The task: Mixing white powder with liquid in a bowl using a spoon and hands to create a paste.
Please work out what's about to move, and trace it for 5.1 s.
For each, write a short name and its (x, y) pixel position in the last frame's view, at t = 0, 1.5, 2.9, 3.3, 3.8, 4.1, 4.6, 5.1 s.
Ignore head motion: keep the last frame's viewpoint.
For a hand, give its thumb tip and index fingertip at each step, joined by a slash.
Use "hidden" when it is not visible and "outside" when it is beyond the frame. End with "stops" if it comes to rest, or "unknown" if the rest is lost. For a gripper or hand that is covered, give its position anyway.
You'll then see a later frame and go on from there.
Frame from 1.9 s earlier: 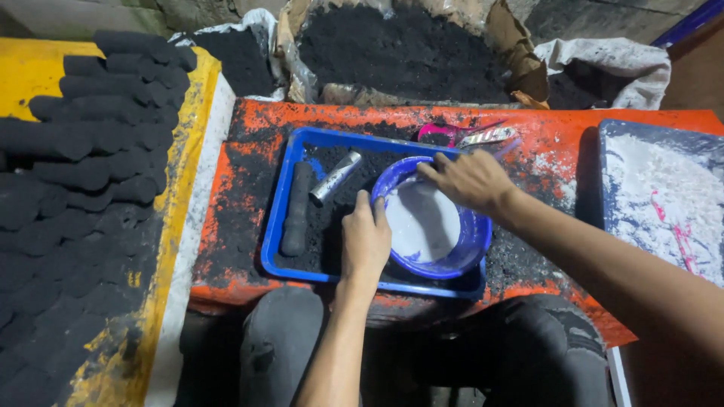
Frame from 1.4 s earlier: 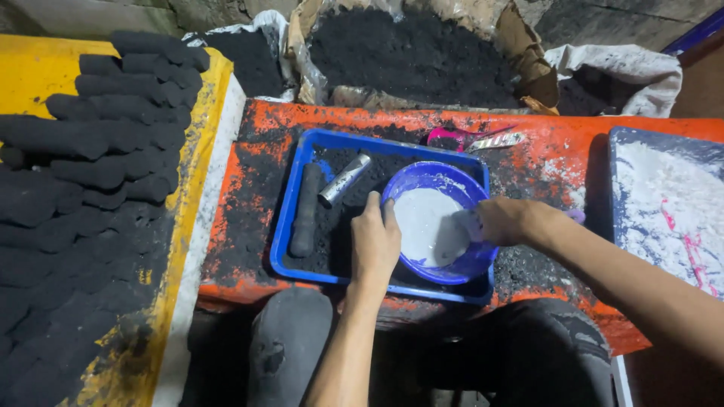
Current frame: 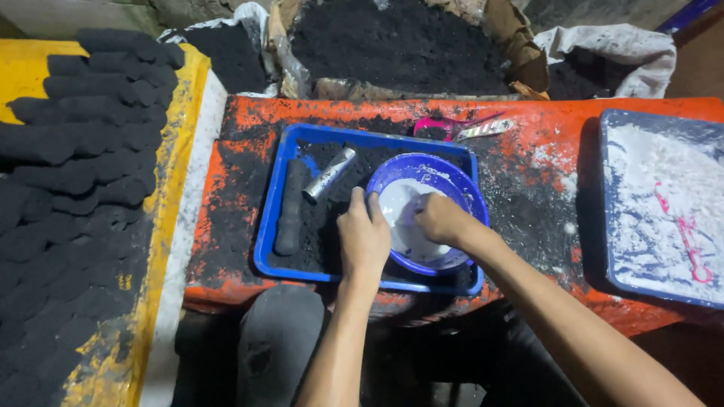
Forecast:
light purple plastic spoon: (443, 217) (473, 219) (492, 192) (450, 219) (439, 247) (447, 235) stops
left hand: (373, 195)/(363, 190) (371, 197)/(362, 193) (372, 198)/(362, 194) (376, 196)/(365, 193) (376, 199)/(363, 196) (374, 199)/(366, 200) (380, 199)/(374, 211) (381, 197)/(375, 210)
right hand: (417, 222)/(421, 224) (448, 235)/(452, 241) (475, 197)/(460, 175) (429, 219)/(430, 216) (441, 249)/(441, 231) (608, 197)/(610, 188) (679, 244)/(682, 234) (631, 183)/(634, 145)

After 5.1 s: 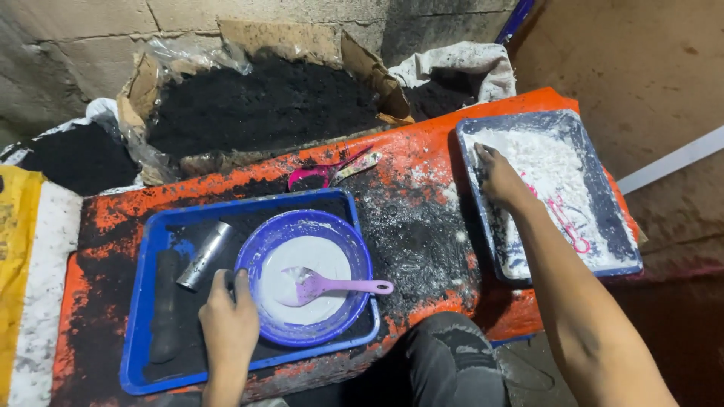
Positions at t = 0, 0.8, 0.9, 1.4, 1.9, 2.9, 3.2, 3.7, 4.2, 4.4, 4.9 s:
left hand: (240, 272)/(242, 286) (242, 273)/(242, 282) (242, 274)/(243, 289) (240, 274)/(243, 290) (241, 273)/(242, 287) (241, 276)/(239, 275) (239, 275)/(241, 282) (239, 276)/(242, 287) (236, 276)/(229, 273) (237, 276)/(228, 271) (226, 279)/(221, 273)
right hand: (491, 185)/(484, 150) (513, 248)/(487, 232) (513, 266)/(498, 263) (612, 271)/(613, 270) (497, 247)/(504, 277) (494, 259)/(496, 266) (493, 255)/(491, 266) (494, 240)/(508, 273) (459, 170)/(462, 192) (332, 209)/(341, 226) (303, 244)/(298, 226)

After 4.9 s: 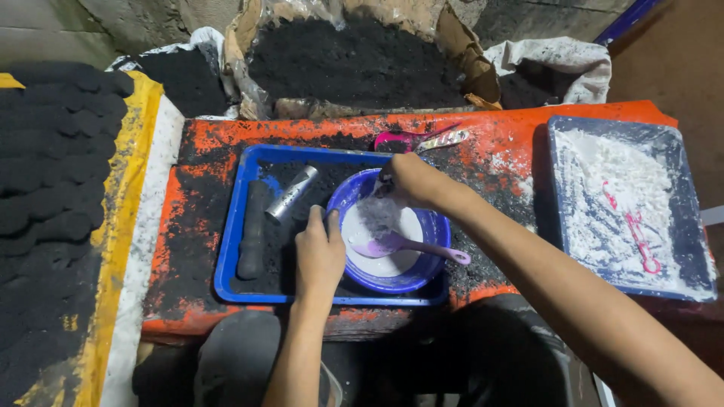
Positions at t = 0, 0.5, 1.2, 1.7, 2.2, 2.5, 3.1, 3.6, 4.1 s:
light purple plastic spoon: (411, 245) (411, 245) (411, 245) (411, 245) (411, 245) (411, 245) (411, 245) (419, 247) (434, 219)
right hand: (390, 202)/(386, 184) (393, 224)/(398, 220) (428, 243)/(425, 243) (393, 223)/(385, 206) (372, 227)/(369, 220) (374, 238)/(365, 239) (384, 271)/(389, 271) (414, 257)/(407, 232) (423, 231)/(410, 219)

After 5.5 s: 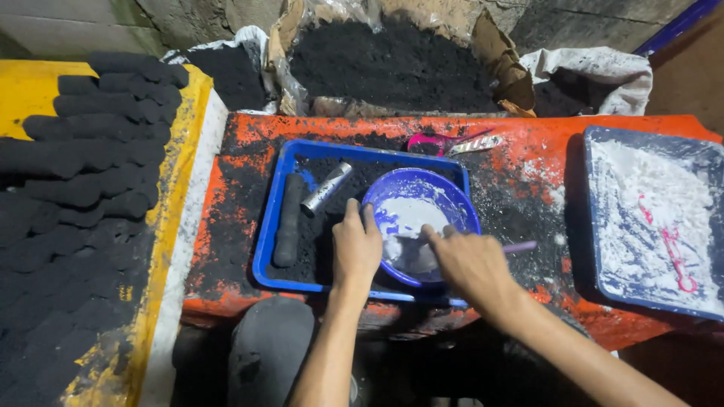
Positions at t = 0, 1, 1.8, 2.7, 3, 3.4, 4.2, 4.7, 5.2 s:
light purple plastic spoon: (466, 251) (468, 260) (468, 229) (485, 237) (465, 228) (455, 221) (444, 238) (495, 246) (503, 201)
right hand: (452, 254)/(430, 233) (438, 275)/(450, 278) (450, 214)/(448, 195) (462, 232)/(468, 239) (445, 218)/(450, 222) (430, 226)/(433, 226) (410, 251)/(417, 243) (459, 250)/(467, 255) (484, 219)/(490, 213)

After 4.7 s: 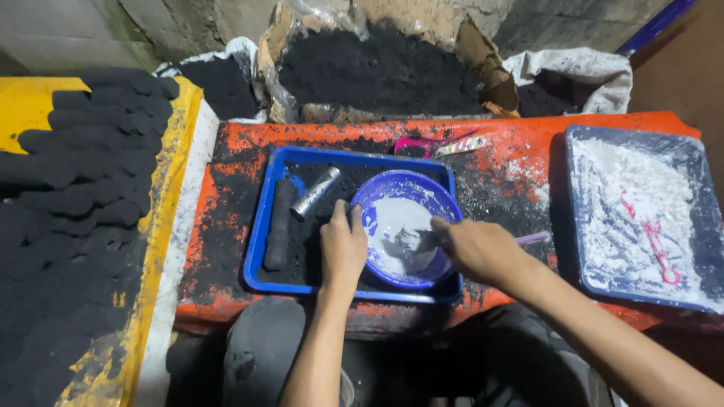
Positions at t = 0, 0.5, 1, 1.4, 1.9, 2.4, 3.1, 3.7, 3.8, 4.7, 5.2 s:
light purple plastic spoon: (473, 241) (481, 198) (441, 185) (452, 201) (467, 240) (415, 247) (451, 236) (428, 218) (423, 218) (468, 236) (448, 221)
right hand: (439, 247)/(449, 252) (463, 216)/(470, 211) (411, 198)/(404, 191) (437, 212)/(427, 198) (436, 259)/(447, 265) (384, 243)/(385, 233) (435, 218)/(436, 211) (407, 221)/(405, 217) (400, 224)/(401, 216) (446, 219)/(451, 217) (425, 224)/(425, 215)

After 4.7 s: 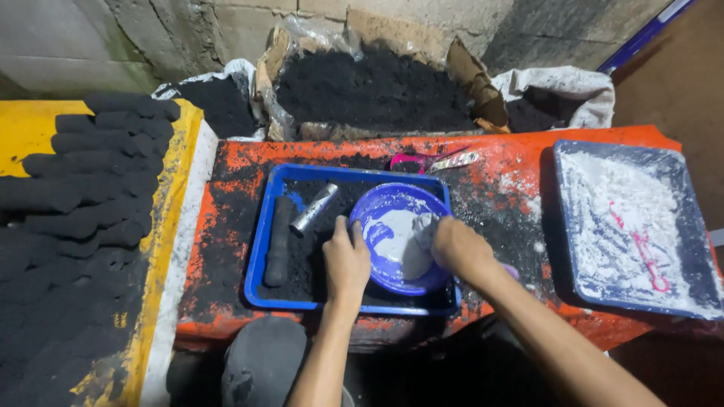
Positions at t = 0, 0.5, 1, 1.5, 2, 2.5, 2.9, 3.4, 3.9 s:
light purple plastic spoon: (464, 251) (444, 236) (423, 228) (455, 272) (493, 226) (467, 209) (469, 213) (457, 239) (459, 243)
left hand: (357, 222)/(349, 218) (355, 222)/(348, 219) (356, 220)/(347, 217) (359, 225)/(348, 219) (362, 224)/(351, 218) (360, 224)/(349, 218) (358, 225)/(348, 218) (369, 261)/(356, 246) (372, 241)/(358, 235)
right hand: (442, 234)/(447, 232) (421, 239)/(421, 229) (394, 231)/(394, 230) (429, 275)/(433, 274) (467, 243)/(473, 238) (441, 222)/(433, 202) (447, 234)/(452, 230) (444, 239)/(425, 202) (435, 241)/(437, 214)

